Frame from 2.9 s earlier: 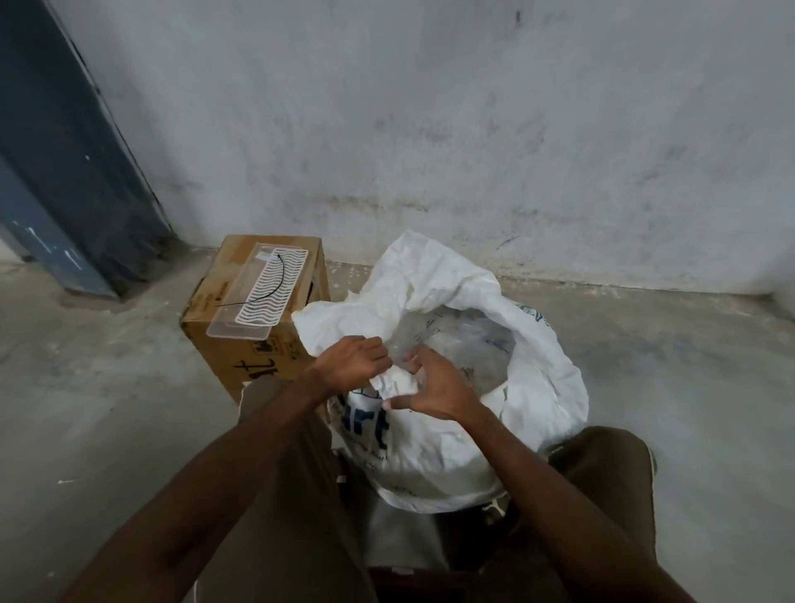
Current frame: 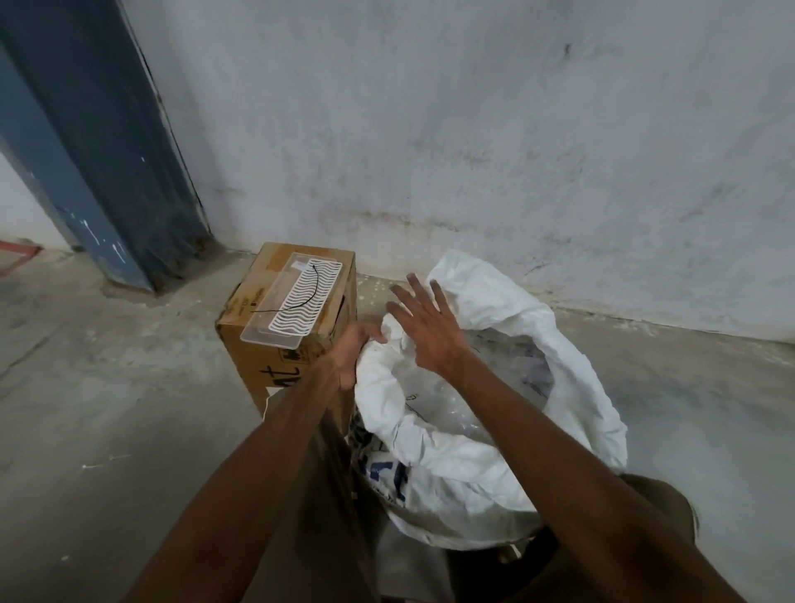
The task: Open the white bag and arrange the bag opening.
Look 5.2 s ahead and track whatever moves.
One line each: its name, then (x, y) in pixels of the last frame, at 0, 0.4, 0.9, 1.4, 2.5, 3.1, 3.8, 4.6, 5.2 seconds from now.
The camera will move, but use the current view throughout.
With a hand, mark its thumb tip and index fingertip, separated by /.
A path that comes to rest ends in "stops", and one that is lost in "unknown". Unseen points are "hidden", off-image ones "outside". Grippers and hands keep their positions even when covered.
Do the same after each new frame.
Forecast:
white woven sack: (484, 410) (469, 418) (465, 419) (465, 420) (460, 426) (462, 431) (463, 433) (458, 428) (461, 425)
left hand: (394, 341)/(402, 347) (403, 372)/(384, 339) (400, 351)/(378, 319) (403, 337)/(399, 321) (427, 339)/(425, 307) (437, 358)/(452, 309) (456, 353)/(466, 317) (483, 338)/(482, 320) (497, 350)/(495, 329)
right hand: (419, 349)/(395, 301) (415, 343)/(410, 337) (425, 327)/(419, 302) (452, 328)/(446, 295) (458, 338)/(454, 326) (471, 341)/(472, 316) (489, 355)/(492, 340) (503, 354)/(507, 331) (520, 361)/(524, 342)

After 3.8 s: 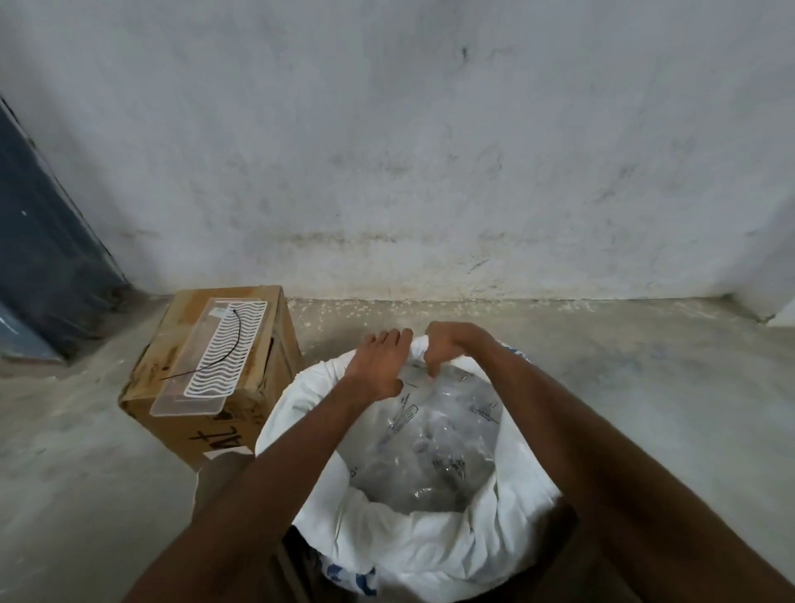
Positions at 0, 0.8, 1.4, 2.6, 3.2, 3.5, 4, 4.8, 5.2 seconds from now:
white woven sack: (416, 470) (410, 466) (414, 461) (419, 449) (414, 455) (409, 450) (405, 442) stops
left hand: (397, 383)/(402, 341) (423, 361)/(419, 341) (439, 370)/(435, 347) (456, 367)/(462, 338) (470, 371)/(478, 341) (480, 357)/(475, 343) (499, 357)/(495, 346) (514, 374)/(520, 352) (522, 384)/(523, 371)
right hand: (430, 380)/(432, 362) (443, 378)/(445, 350) (462, 381)/(464, 358) (482, 378)/(488, 363) (494, 375)/(498, 363) (500, 376)/(518, 358) (491, 382)/(512, 365) (525, 389)/(536, 378) (517, 403)/(546, 390)

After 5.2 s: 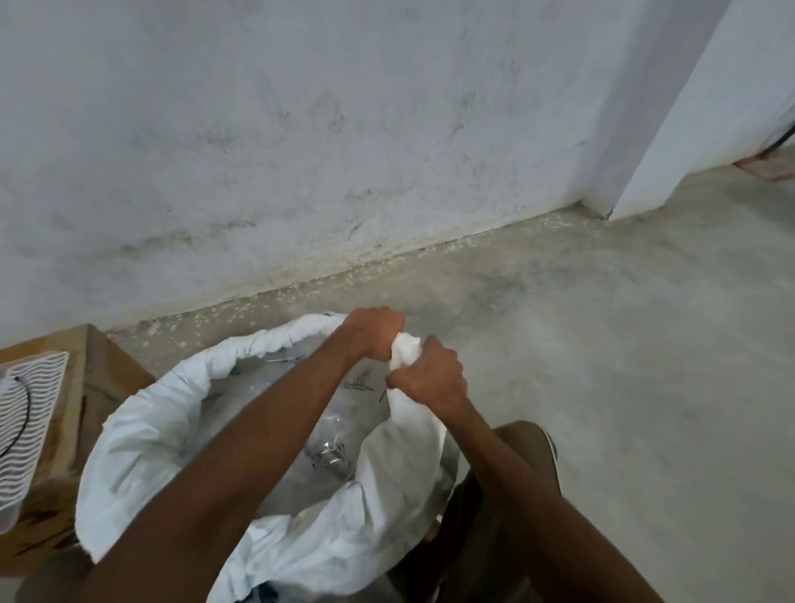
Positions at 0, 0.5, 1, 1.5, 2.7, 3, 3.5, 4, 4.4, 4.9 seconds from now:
white woven sack: (283, 460) (286, 457) (281, 453) (283, 455) (292, 485) (286, 515) (296, 525) (292, 528) (294, 520) (302, 520)
left hand: (394, 354)/(394, 340) (393, 363)/(396, 355) (404, 371)/(404, 370) (401, 393)/(416, 376) (367, 492)/(371, 462) (353, 541)/(350, 477) (307, 532)/(326, 499) (314, 546)/(318, 534) (315, 580)/(321, 514) (305, 570)/(308, 547)
right hand: (384, 381)/(415, 356) (385, 382)/(407, 370) (402, 387)/(407, 383) (414, 409)/(412, 405) (378, 426)/(388, 417) (395, 439)/(391, 434) (379, 534)/(357, 485) (365, 555)/(332, 480) (389, 502)/(380, 488) (354, 570)/(344, 503)

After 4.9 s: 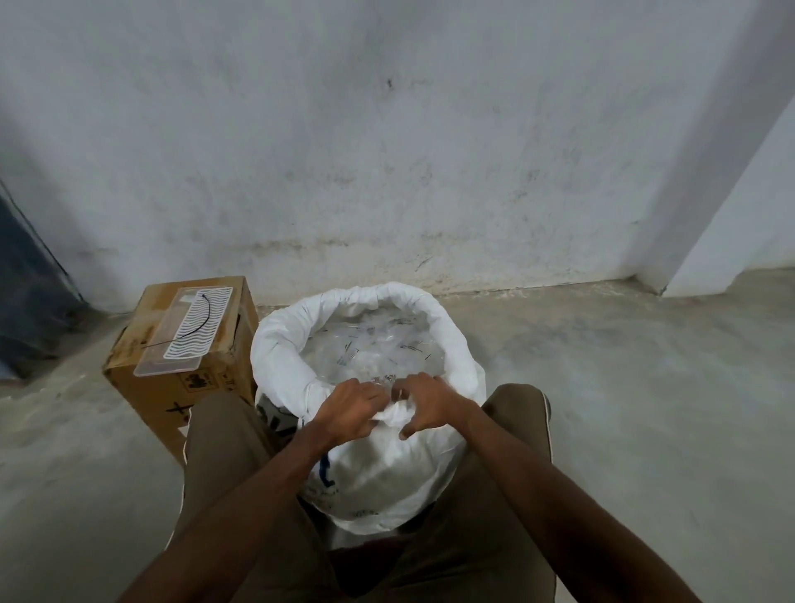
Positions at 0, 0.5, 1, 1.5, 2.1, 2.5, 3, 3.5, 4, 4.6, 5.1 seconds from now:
white woven sack: (371, 400) (369, 394) (367, 391) (365, 385) (367, 386) (363, 382) (365, 379) (364, 375) (364, 376) (368, 374) (369, 372)
left hand: (366, 436)/(373, 416) (346, 437)/(354, 418) (334, 452)/(347, 437) (316, 433)/(328, 429) (312, 434)/(320, 406) (296, 413)/(301, 413) (274, 382)/(274, 392) (255, 389)/(274, 386) (276, 367)/(271, 382) (284, 355)/(259, 372) (266, 361)/(277, 370)
right hand: (400, 439)/(399, 402) (415, 439)/(398, 426) (376, 442)/(378, 426) (357, 449)/(365, 422) (370, 460)/(357, 441) (313, 439)/(328, 411) (319, 446)/(317, 428) (284, 436)/(299, 403) (296, 432)/(295, 416) (289, 421)/(285, 415) (259, 401)/(279, 394)

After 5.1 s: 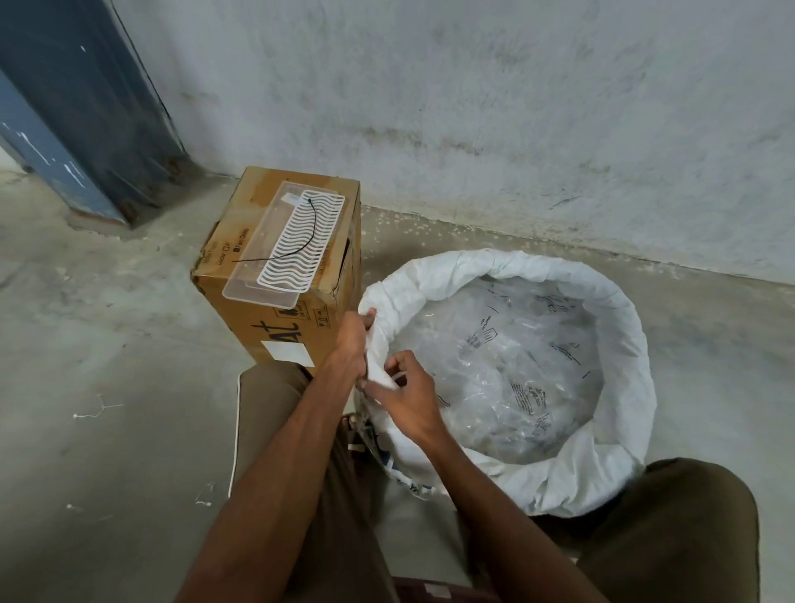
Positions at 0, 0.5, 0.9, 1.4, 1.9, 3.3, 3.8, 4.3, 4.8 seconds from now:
white woven sack: (506, 380) (501, 377) (506, 385) (502, 378) (504, 375) (490, 372) (493, 370) (492, 377) (490, 380)
left hand: (373, 316)/(382, 327) (402, 296)/(383, 298) (391, 298)/(402, 308) (397, 336)/(389, 287) (405, 335)/(394, 312) (465, 296)/(471, 267) (491, 299)/(487, 268) (508, 293)/(498, 279) (538, 288)/(517, 285)
right hand: (362, 380)/(385, 374) (363, 387)/(373, 380) (427, 336)/(405, 282) (412, 312)/(406, 301) (447, 304)/(444, 283) (498, 293)/(499, 272) (530, 291)/(536, 272) (556, 311)/(567, 289) (551, 298)/(580, 289)

